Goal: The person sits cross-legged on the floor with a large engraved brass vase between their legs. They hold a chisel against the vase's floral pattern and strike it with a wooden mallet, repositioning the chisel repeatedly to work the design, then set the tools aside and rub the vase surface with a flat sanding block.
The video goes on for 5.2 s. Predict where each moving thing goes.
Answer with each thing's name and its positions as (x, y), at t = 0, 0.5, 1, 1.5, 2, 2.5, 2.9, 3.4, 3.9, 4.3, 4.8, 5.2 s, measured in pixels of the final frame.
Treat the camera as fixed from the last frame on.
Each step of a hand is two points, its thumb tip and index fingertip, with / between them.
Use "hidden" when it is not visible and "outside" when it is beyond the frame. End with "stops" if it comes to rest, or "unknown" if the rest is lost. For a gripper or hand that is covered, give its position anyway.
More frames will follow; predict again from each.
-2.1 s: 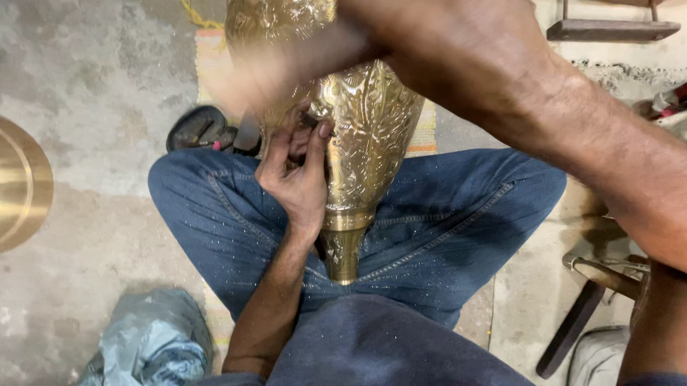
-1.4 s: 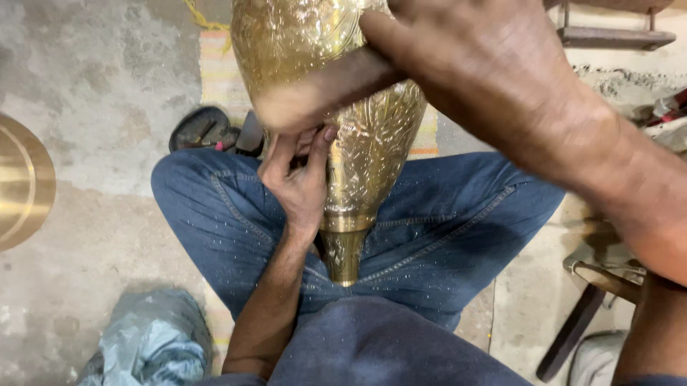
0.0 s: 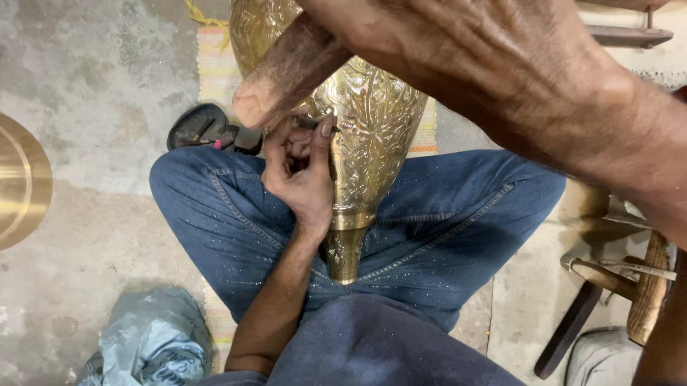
large engraved brass vase: (349, 107) (349, 107) (349, 107) (349, 107) (349, 107) (349, 107) (349, 107) (340, 90) (333, 94) (339, 77) stops
small metal chisel: (318, 124) (317, 124) (317, 123) hidden hidden hidden hidden hidden (215, 70) (358, 112) (364, 116) (365, 115)
flat wooden mallet stick: hidden (275, 19) (305, 12) (356, 61) (370, 64) (411, 31) (440, 9) (458, 47) (443, 60) (453, 57) (436, 97) (555, 93)
left hand: (323, 127)/(293, 114) (322, 128)/(294, 113) (321, 127)/(293, 111) (325, 125)/(302, 110) (326, 127)/(299, 109) (326, 133)/(302, 118) (242, 116)/(215, 99) (265, 80)/(266, 70) (224, 70)/(223, 68) (352, 132)/(352, 104) (358, 134)/(365, 107) (357, 138)/(363, 108)

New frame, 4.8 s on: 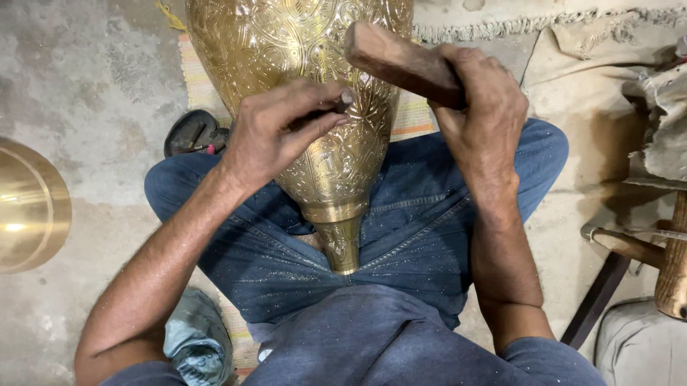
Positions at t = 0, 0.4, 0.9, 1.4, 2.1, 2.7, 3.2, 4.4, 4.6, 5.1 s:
small metal chisel: (341, 102) (341, 101) (344, 99) (344, 102) (343, 101) (354, 97) (356, 99) (359, 101) (358, 102) (318, 91)
flat wooden mallet stick: (419, 71) (543, 48) (445, 80) (426, 88) (417, 91) (472, 89) (495, 79) (479, 82) (486, 74) (424, 55)
left hand: (338, 122)/(341, 92) (337, 127)/(338, 94) (338, 123)/(340, 89) (341, 121)/(342, 89) (344, 122)/(347, 90) (344, 123)/(350, 90) (346, 124)/(356, 89) (346, 123)/(361, 89) (344, 126)/(359, 91) (326, 106)/(312, 79)
right hand: (434, 83)/(445, 51) (454, 74)/(467, 51) (445, 88)/(452, 77) (449, 92)/(457, 76) (437, 99)/(448, 89) (441, 97)/(458, 82) (442, 92)/(447, 88) (446, 98)/(458, 86) (444, 104)/(458, 91) (439, 67)/(446, 45)

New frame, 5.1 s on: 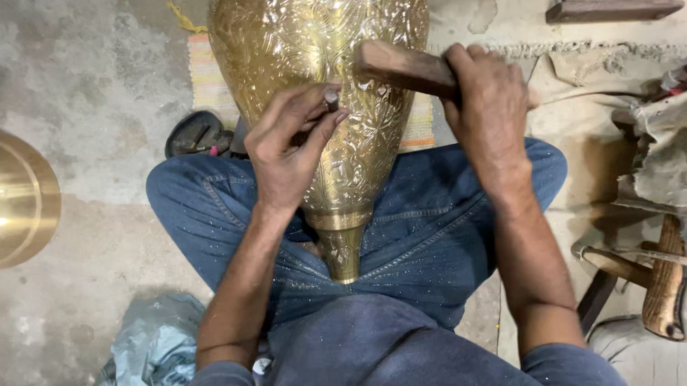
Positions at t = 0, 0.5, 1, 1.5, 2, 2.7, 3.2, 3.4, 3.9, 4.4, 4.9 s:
small metal chisel: (332, 102) (347, 98) (348, 97) (348, 97) hidden hidden (215, 68) (291, 90) (279, 84) (230, 93) (222, 65)
flat wooden mallet stick: (432, 74) (495, 29) (438, 84) (468, 64) (422, 92) (425, 95) (436, 83) (430, 84) (432, 85) (458, 64) (471, 19)
left hand: (338, 117)/(327, 90) (344, 122)/(342, 90) (342, 117)/(341, 88) (345, 118)/(344, 90) (345, 123)/(346, 94) (346, 123)/(350, 94) (237, 73)/(217, 47) (294, 95)/(276, 69) (292, 91)/(270, 60) (236, 91)/(212, 70) (226, 53)/(231, 50)
right hand: (445, 86)/(453, 66) (464, 49)/(485, 24) (457, 71)/(467, 67) (440, 75)/(451, 67) (438, 95)/(454, 72) (438, 97)/(454, 79) (450, 98)/(462, 75) (451, 105)/(458, 84) (452, 103)/(460, 85) (458, 94)/(471, 74) (450, 4)/outside

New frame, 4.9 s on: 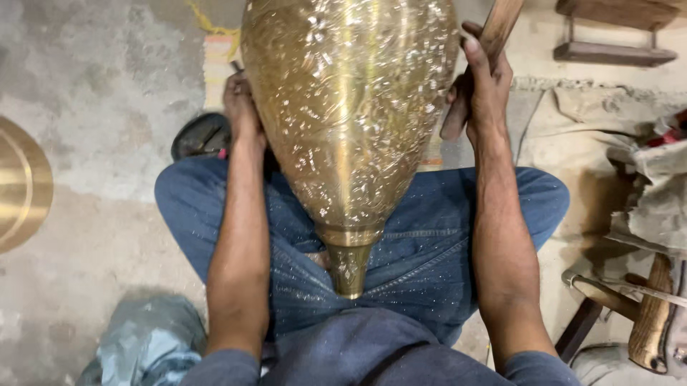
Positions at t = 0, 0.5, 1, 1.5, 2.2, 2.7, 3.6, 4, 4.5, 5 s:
small metal chisel: (237, 69) (244, 69) (227, 65) (217, 65) (216, 72) (217, 71) (224, 76) (228, 72) (228, 77) (307, 24)
flat wooden mallet stick: (488, 51) (480, 56) (459, 62) (465, 52) (441, 67) (456, 62) (459, 49) (461, 43) (425, 25) (423, 45)
left hand: (242, 57)/(247, 54) (259, 60)/(262, 55) (233, 52)/(241, 51) (226, 64)/(226, 56) (225, 73)/(230, 71) (224, 71)/(229, 71) (231, 69)/(237, 66) (233, 60)/(239, 63) (233, 73)/(235, 71) (315, 35)/(306, 11)
right hand: (472, 37)/(467, 20) (460, 46)/(457, 25) (455, 43)/(441, 41) (442, 73)/(461, 47) (417, 93)/(446, 50) (434, 71)/(440, 56) (443, 52)/(437, 65) (445, 41)/(441, 40) (404, 59)/(443, 26) (411, 77)/(441, 38)

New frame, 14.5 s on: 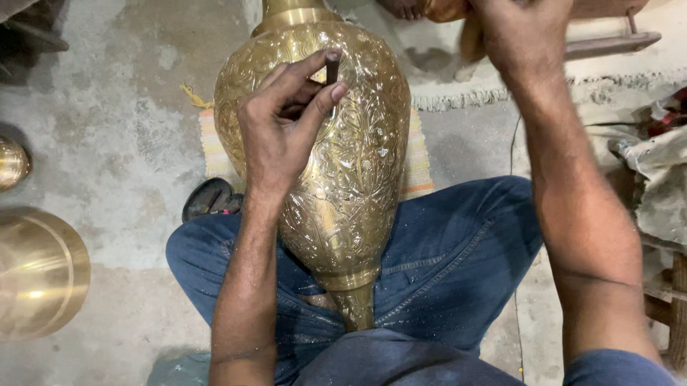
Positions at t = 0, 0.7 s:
flat wooden mallet stick: (472, 34) (417, 46)
right hand: outside (429, 46)/(426, 8)

